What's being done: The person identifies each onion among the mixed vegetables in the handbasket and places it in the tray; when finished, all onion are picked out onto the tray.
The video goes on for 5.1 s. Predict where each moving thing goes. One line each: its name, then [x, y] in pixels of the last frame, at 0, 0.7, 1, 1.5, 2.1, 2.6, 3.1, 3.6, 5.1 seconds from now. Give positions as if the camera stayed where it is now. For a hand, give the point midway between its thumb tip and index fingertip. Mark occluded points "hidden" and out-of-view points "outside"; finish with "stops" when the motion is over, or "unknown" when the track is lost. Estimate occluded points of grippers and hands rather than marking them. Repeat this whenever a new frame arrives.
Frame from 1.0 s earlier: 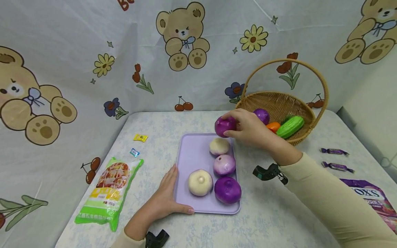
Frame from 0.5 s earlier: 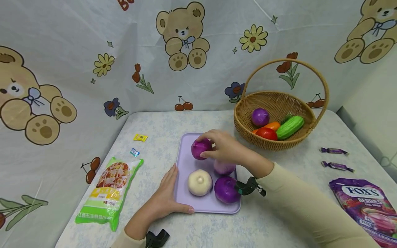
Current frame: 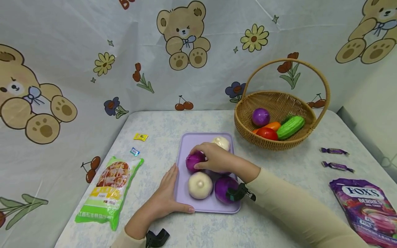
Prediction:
small purple onion: [261, 117] [261, 117] [261, 117] [261, 117] [261, 117] [261, 117] [261, 117] [260, 116] [200, 135]
right hand: [194, 162] [198, 159] [200, 154] [223, 118] [257, 98] [261, 102] [261, 111] [261, 113] [199, 135]

